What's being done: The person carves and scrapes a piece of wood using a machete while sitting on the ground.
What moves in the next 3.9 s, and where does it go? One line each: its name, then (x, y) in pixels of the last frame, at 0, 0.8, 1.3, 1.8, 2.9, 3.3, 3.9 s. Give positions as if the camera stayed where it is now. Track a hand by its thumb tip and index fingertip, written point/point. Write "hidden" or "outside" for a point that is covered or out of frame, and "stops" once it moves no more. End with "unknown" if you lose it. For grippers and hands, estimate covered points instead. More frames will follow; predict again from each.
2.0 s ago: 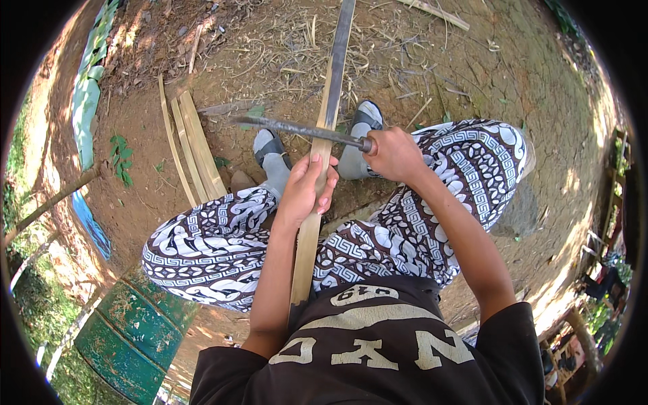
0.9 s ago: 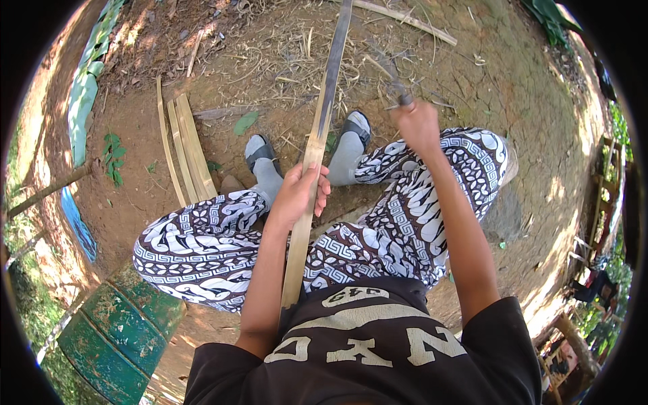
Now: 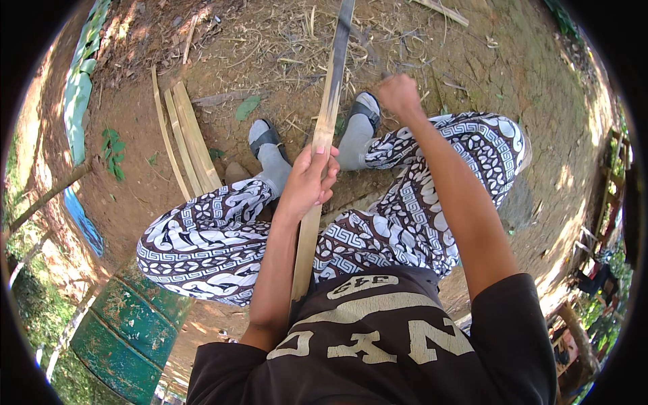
machete: (356, 56) (304, 121) (324, 85) (357, 47) (312, 101) (344, 61) (319, 112)
long bamboo strip with dark end: (323, 142) (310, 143) (320, 136) (319, 131) (315, 125) (322, 137) (316, 138)
left hand: (320, 146)/(334, 153) (314, 146)/(326, 152) (320, 139)/(332, 146) (320, 140)/(335, 148) (313, 127)/(330, 135) (321, 148)/(337, 156) (316, 147)/(333, 154)
right hand: (377, 92)/(381, 92) (349, 124)/(352, 118) (364, 108)/(367, 107) (377, 78)/(381, 79) (358, 106)/(362, 104) (377, 95)/(380, 94) (369, 110)/(370, 105)

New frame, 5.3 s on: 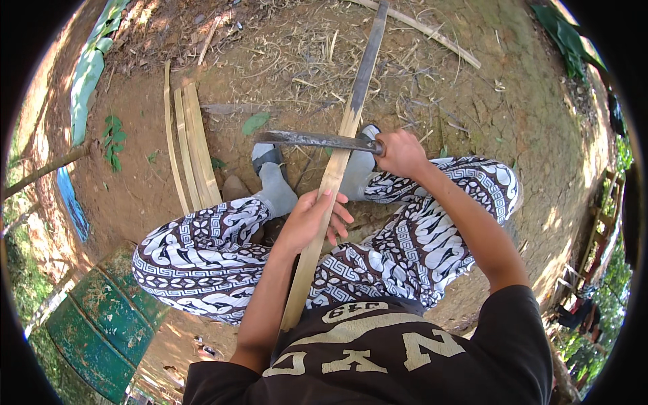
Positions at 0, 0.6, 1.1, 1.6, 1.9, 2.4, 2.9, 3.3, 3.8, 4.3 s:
machete: (329, 141) (370, 85) (372, 85) (344, 129) (339, 124) (351, 100) (390, 60) (353, 96) (348, 117) (331, 147)
left hand: (331, 188)/(344, 199) (332, 187)/(343, 199) (335, 188)/(343, 202) (332, 185)/(344, 195) (334, 180)/(347, 191) (338, 182)/(352, 195) (343, 183)/(352, 195) (339, 187)/(348, 199) stops
right hand: (383, 149)/(385, 146) (397, 125)/(402, 125) (405, 115)/(407, 115) (386, 136)/(388, 133) (387, 143)/(392, 140) (394, 127)/(398, 127) (413, 101)/(417, 105) (403, 114)/(404, 114) (394, 126)/(396, 124) (391, 139)/(392, 136)

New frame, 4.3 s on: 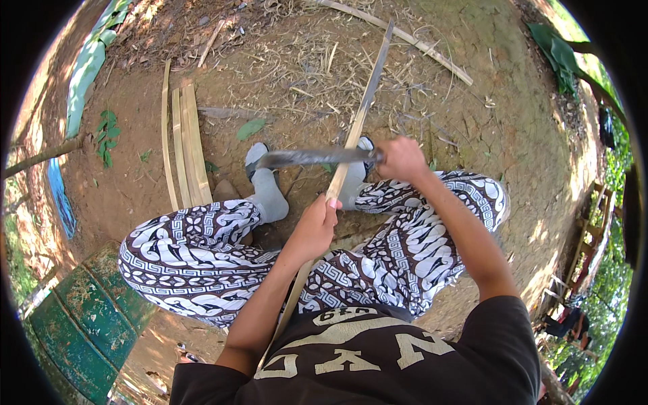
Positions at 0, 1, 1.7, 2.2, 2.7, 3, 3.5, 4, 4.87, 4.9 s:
machete: (326, 156) (364, 106) (339, 148) (333, 145) (338, 142) (375, 87) (358, 111) (393, 86) (348, 117) (342, 124)
right hand: (385, 151)/(386, 148) (405, 130)/(408, 133) (386, 147)/(388, 143) (379, 153)/(382, 151) (382, 144)/(386, 144) (402, 123)/(406, 127) (394, 130)/(395, 127) (402, 121)/(402, 121) (386, 136)/(386, 135) (383, 137)/(384, 136)

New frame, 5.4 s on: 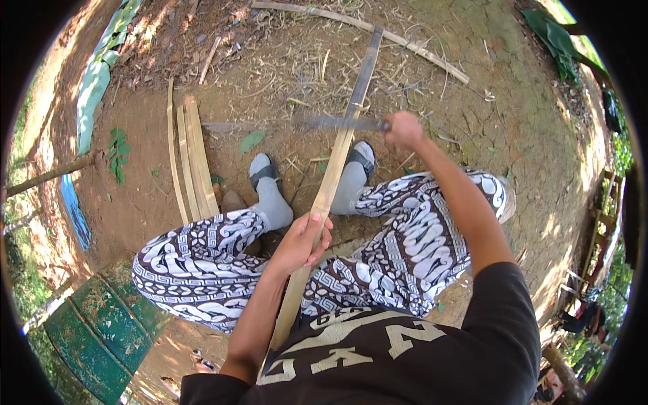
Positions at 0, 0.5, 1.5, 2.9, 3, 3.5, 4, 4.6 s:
machete: (347, 123) (402, 83) (293, 182) (340, 110) (308, 142) (304, 155) (304, 153) (359, 96)
long bamboo strip with dark end: (326, 192) (327, 195) (299, 206) (310, 197) (308, 192) (311, 192) (313, 184) (317, 181)
left hand: (318, 213)/(330, 228) (319, 215)/(331, 228) (305, 203)/(316, 213) (314, 208)/(321, 211) (313, 202)/(319, 204) (316, 198)/(321, 203) (312, 181)/(326, 191) (316, 184)/(327, 197)
right hand: (389, 128)/(390, 126) (409, 109)/(412, 111) (352, 201)/(361, 197) (374, 144)/(376, 146) (356, 162)/(359, 160) (354, 170)/(357, 166) (354, 170)/(357, 168) (380, 135)/(385, 136)

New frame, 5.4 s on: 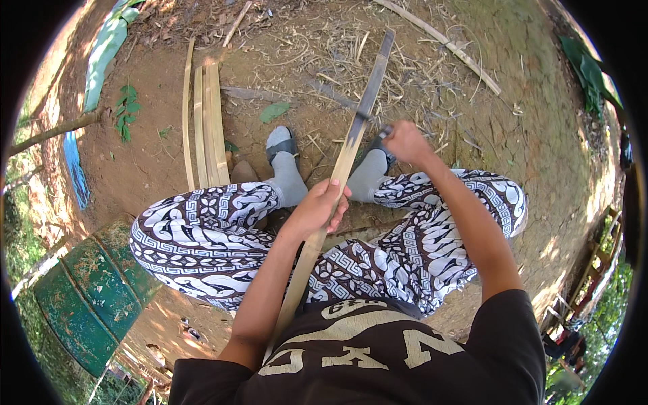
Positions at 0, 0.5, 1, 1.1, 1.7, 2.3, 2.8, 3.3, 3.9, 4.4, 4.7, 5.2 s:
machete: (350, 104) (330, 153) (333, 148) (336, 145) (440, 34) hidden (240, 71) (336, 71) (374, 77) (371, 82) (337, 109) (333, 128)
long bamboo strip with dark end: (339, 177) (340, 172) (338, 173) (338, 170) (304, 158) (160, 151) (218, 150) (319, 147) (362, 207) (350, 190) (333, 158) (337, 164)
left hand: (339, 178)/(348, 194) (341, 174)/(346, 191) (337, 174)/(341, 191) (337, 172)/(340, 189) (303, 170)/(325, 184) (142, 183)/(222, 139) (223, 169)/(262, 146) (328, 151)/(343, 157) (371, 216)/(374, 214) (361, 200)/(365, 194) (336, 160)/(351, 161) (348, 163)/(353, 171)
right hand: (391, 139)/(392, 139) (381, 164)/(383, 163) (379, 156)/(378, 148) (380, 153)/(380, 146) (450, 91)/(454, 98) unknown

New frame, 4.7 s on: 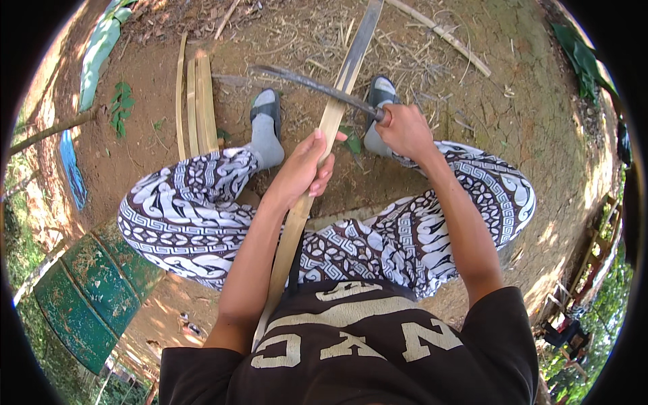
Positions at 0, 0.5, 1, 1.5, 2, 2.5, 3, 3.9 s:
machete: (329, 91) (326, 111) (329, 110) (313, 57) (340, 11) outside (323, 122) (327, 124)
long bamboo strip with dark end: (326, 137) (331, 144) (330, 143) (308, 205) (308, 208) (337, 136) (338, 141) (336, 146)
left hand: (329, 138)/(345, 140) (342, 143)/(347, 152) (340, 143)/(344, 149) (343, 151)/(343, 157) (344, 151)/(346, 148) (340, 140)/(345, 151) (340, 139)/(351, 154) (337, 151)/(346, 159)
right hand: (384, 122)/(390, 121) (375, 135)/(379, 134) (372, 132)/(377, 132) (307, 76)/(312, 87) (303, 32)/(307, 46) (362, 28)/(366, 43) (379, 142)/(386, 138) (382, 131)/(386, 125)

